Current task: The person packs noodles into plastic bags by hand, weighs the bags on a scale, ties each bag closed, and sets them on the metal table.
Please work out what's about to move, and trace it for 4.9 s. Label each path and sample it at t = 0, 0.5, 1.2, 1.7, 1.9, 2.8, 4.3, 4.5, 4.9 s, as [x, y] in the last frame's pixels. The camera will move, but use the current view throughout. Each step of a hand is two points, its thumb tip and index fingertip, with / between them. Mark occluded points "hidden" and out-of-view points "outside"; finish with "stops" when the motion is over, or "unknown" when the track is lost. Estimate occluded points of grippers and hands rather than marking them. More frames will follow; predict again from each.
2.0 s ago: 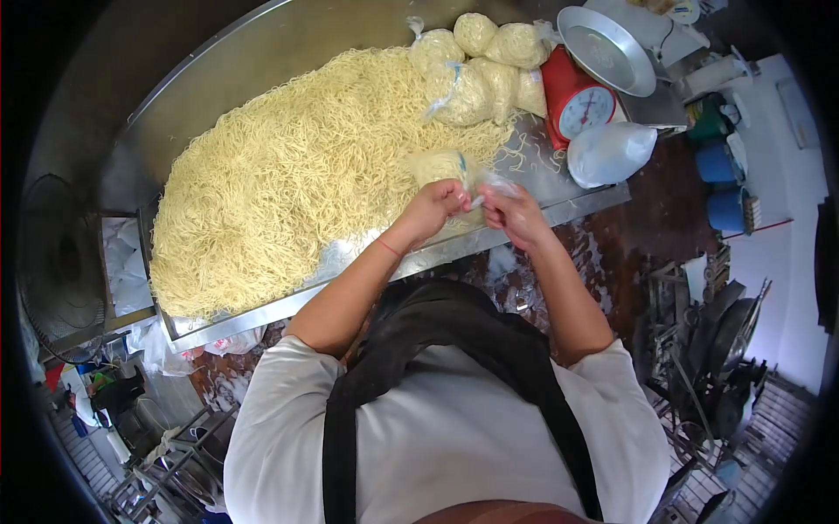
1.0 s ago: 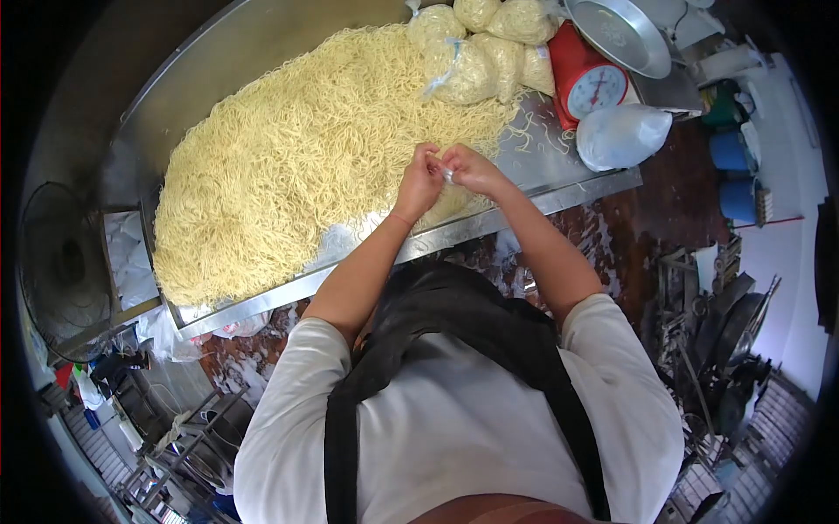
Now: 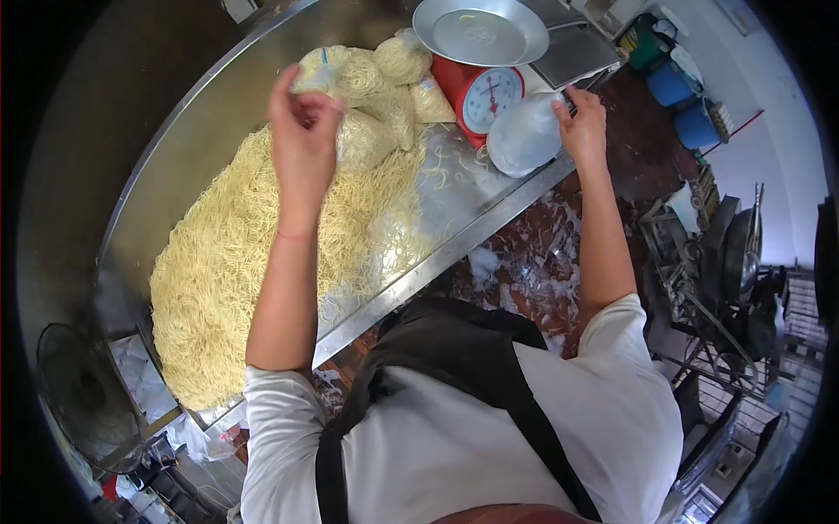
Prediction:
clear plastic bag: [535, 127] [537, 116] [308, 310] [250, 320] [244, 325] [232, 328] [235, 351] [238, 361] [238, 370]
left hand: [341, 105]/[312, 78] [405, 213]/[401, 196] [279, 328]/[276, 296] [199, 329]/[201, 324] [187, 335]/[192, 328] [198, 349]/[190, 339] [197, 360]/[190, 350] [197, 368]/[191, 357] [198, 374]/[192, 364]
right hand: [561, 103]/[571, 87] [594, 78]/[593, 78] [297, 308]/[292, 297] [314, 232]/[303, 207] [293, 220]/[287, 202] [320, 232]/[311, 216] [271, 228]/[253, 215] [228, 222]/[214, 205] [245, 221]/[236, 201]

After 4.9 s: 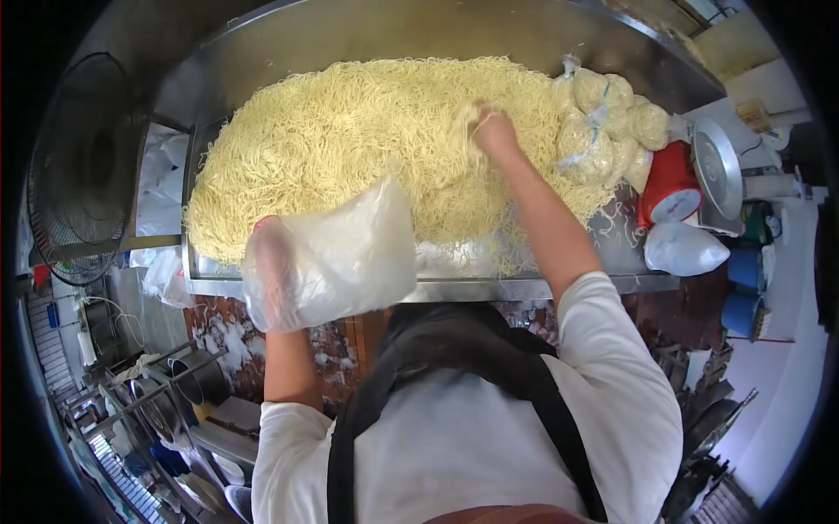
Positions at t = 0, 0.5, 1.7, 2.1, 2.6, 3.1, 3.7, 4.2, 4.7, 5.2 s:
clear plastic bag: [336, 259] [333, 271] [333, 272] [333, 274] [332, 277] [332, 269] [335, 269] [340, 264] [332, 47] [349, 22]
bunch of yellow noodles: hidden hidden hidden hidden hidden hidden [462, 141] [433, 126] [531, 98] [422, 152]
left hand: [278, 232]/[274, 214] [285, 235]/[282, 222] [272, 230]/[273, 228] [269, 232]/[272, 231] [266, 237]/[269, 235] [271, 232]/[274, 229] [274, 234]/[275, 225] [271, 228]/[275, 226] [269, 69]/[262, 66] [364, 124]/[358, 118]
right hand: [477, 129]/[477, 103] [472, 120]/[470, 97] [463, 132]/[460, 90] [476, 132]/[471, 102] [481, 123]/[479, 89] [473, 126]/[478, 108] [473, 159]/[469, 121] [445, 135]/[445, 110] [558, 76]/[551, 57] [396, 147]/[383, 110]

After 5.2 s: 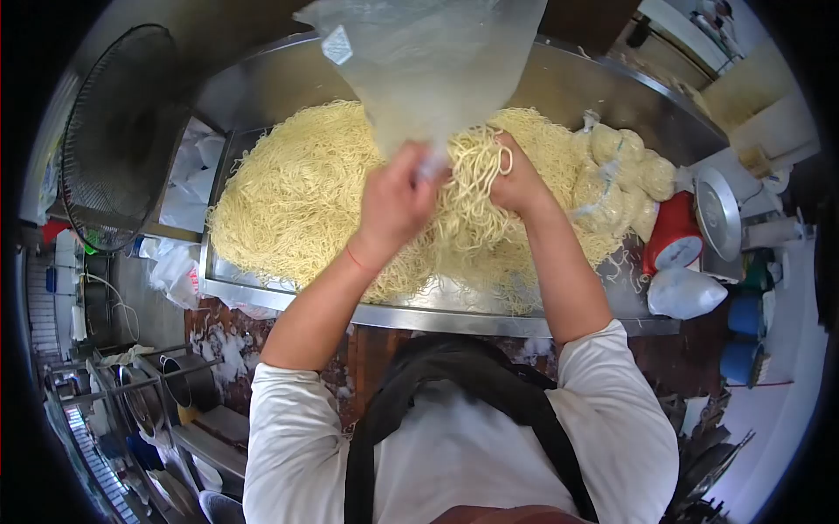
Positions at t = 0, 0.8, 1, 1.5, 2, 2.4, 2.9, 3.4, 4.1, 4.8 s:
clear plastic bag: [430, 63] [405, 142] [401, 155] [377, 168] [392, 175] [357, 162] [329, 194] [319, 191] [353, 185] [333, 199]
bunch of yellow noodles: [472, 183] [410, 178] [411, 168] [385, 171] [403, 178] [373, 156] [342, 193] [330, 196] [359, 194] [342, 184]
left hand: [432, 151]/[424, 145] [380, 185]/[379, 182] [384, 187]/[383, 186] [405, 193]/[404, 195] [405, 189]/[410, 161] [354, 154]/[362, 134] [319, 196]/[321, 174] [348, 190]/[350, 198] [352, 182]/[349, 179] [342, 187]/[347, 165]
right hand: [451, 176]/[443, 143] [408, 178]/[405, 148] [426, 205]/[423, 175] [424, 194]/[414, 158] [428, 191]/[434, 158] [432, 185]/[436, 154] [526, 169]/[523, 152] [346, 190]/[345, 181] [374, 207]/[364, 201] [392, 183]/[385, 145]

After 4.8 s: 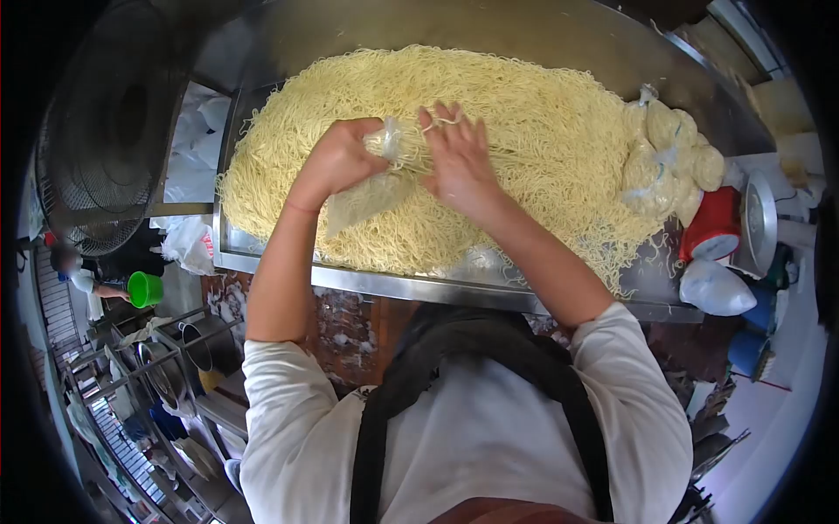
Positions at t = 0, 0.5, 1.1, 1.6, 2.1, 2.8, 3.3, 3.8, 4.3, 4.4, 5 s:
clear plastic bag: [370, 177] [381, 169] [372, 163] [356, 148] [371, 174] [373, 165] [388, 167] [766, 220] [785, 254] stops
bunch of yellow noodles: [380, 157] [397, 143] [375, 165] [360, 151] [371, 177] [374, 169] [390, 169] [764, 227] [782, 259] stops
left hand: [381, 162]/[386, 134] [386, 154]/[395, 131] [383, 167]/[374, 144] [325, 116]/[331, 122] [334, 163]/[341, 172] [349, 168]/[349, 164] [334, 126]/[359, 130] [770, 161]/[766, 173] [788, 214]/[786, 217] [795, 212]/[793, 216] [797, 235]/[795, 215]
right hand: [441, 156]/[434, 111] [540, 122]/[533, 105] [598, 131]/[595, 109] [379, 158]/[365, 125] [414, 169]/[408, 136] [503, 64]/[493, 65] [416, 125]/[413, 106] unknown

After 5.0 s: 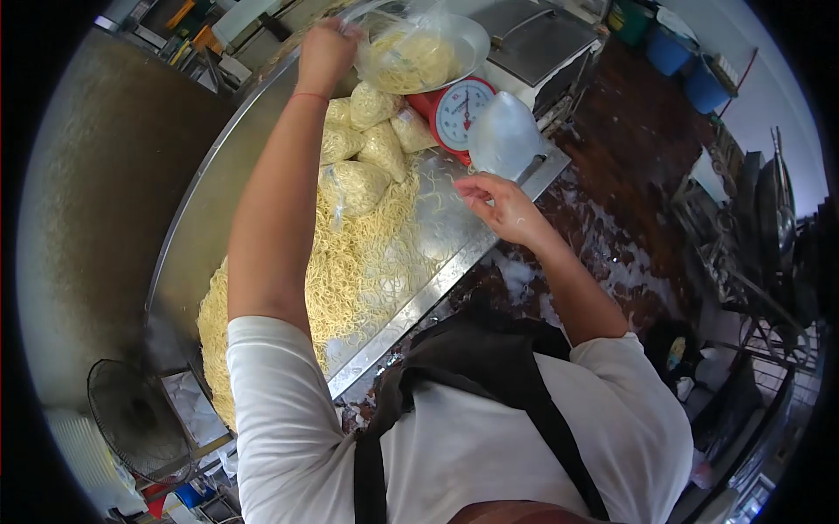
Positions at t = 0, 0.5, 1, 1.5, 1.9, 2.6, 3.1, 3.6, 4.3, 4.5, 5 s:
clear plastic bag: [409, 54] [362, 94] [370, 266] [374, 282] [384, 264] [348, 248] [390, 278] [388, 277] [390, 269] [346, 169] [340, 119]
bunch of yellow noodles: [412, 59] [363, 99] [373, 271] [384, 272] [392, 273] [345, 244] [391, 280] [389, 279] [390, 273] [350, 171] [339, 120]
left hand: [363, 27]/[345, 27] [270, 78]/[290, 72] [293, 272]/[301, 271] [350, 283]/[338, 265] [349, 266]/[356, 261] [318, 272]/[337, 269] [362, 286]/[364, 285] [358, 285]/[351, 274] [362, 242]/[363, 239] [299, 163]/[302, 156] [344, 197]/[333, 181]
right hand: [471, 201]/[460, 186] [381, 137]/[349, 99] [392, 241]/[389, 224] [343, 296]/[336, 277] [366, 301]/[363, 278] [330, 315]/[326, 299] [357, 267]/[357, 262] [375, 283]/[365, 271] [366, 240]/[365, 233] [432, 151]/[428, 134] [531, 116]/[531, 109]

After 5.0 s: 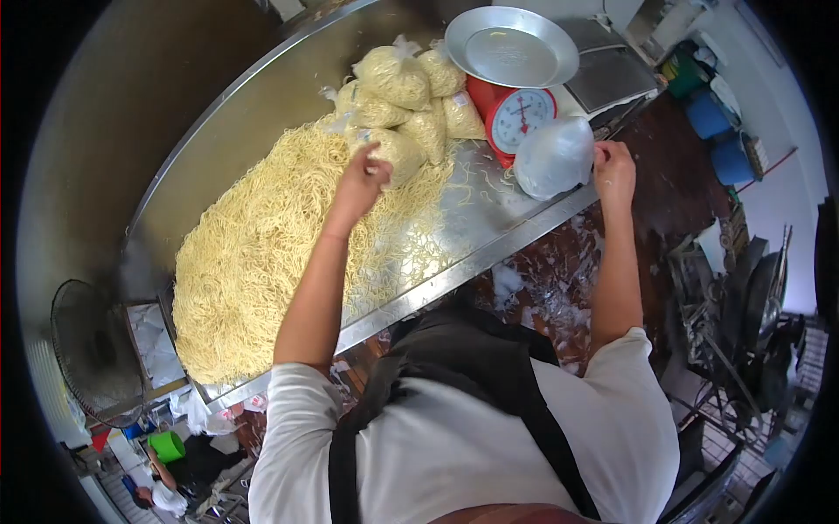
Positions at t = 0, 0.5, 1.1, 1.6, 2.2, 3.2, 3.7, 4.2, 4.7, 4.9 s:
clear plastic bag: hidden [556, 150] [350, 205] [282, 312] [246, 315] [159, 251] [197, 264] [198, 277] [193, 298] [213, 289]
bunch of yellow noodles: hidden hidden hidden hidden hidden [185, 257] [223, 268] [212, 274] [206, 296] [214, 291]
left hand: [388, 168]/[378, 146] [341, 257]/[339, 240] [235, 279]/[268, 274] [237, 310]/[245, 294] [208, 320]/[206, 318] [165, 290]/[162, 287] [214, 292]/[213, 290] [216, 296]/[217, 296] [208, 295]/[209, 292] [218, 293]/[204, 276]
right hand: [599, 149]/[601, 143] [595, 138]/[599, 139] [345, 213]/[341, 205] [272, 268]/[271, 262] [300, 216]/[288, 188] [178, 263]/[173, 238] [244, 275]/[231, 255] [220, 281]/[217, 257] [220, 288]/[218, 280] [244, 290]/[228, 263]

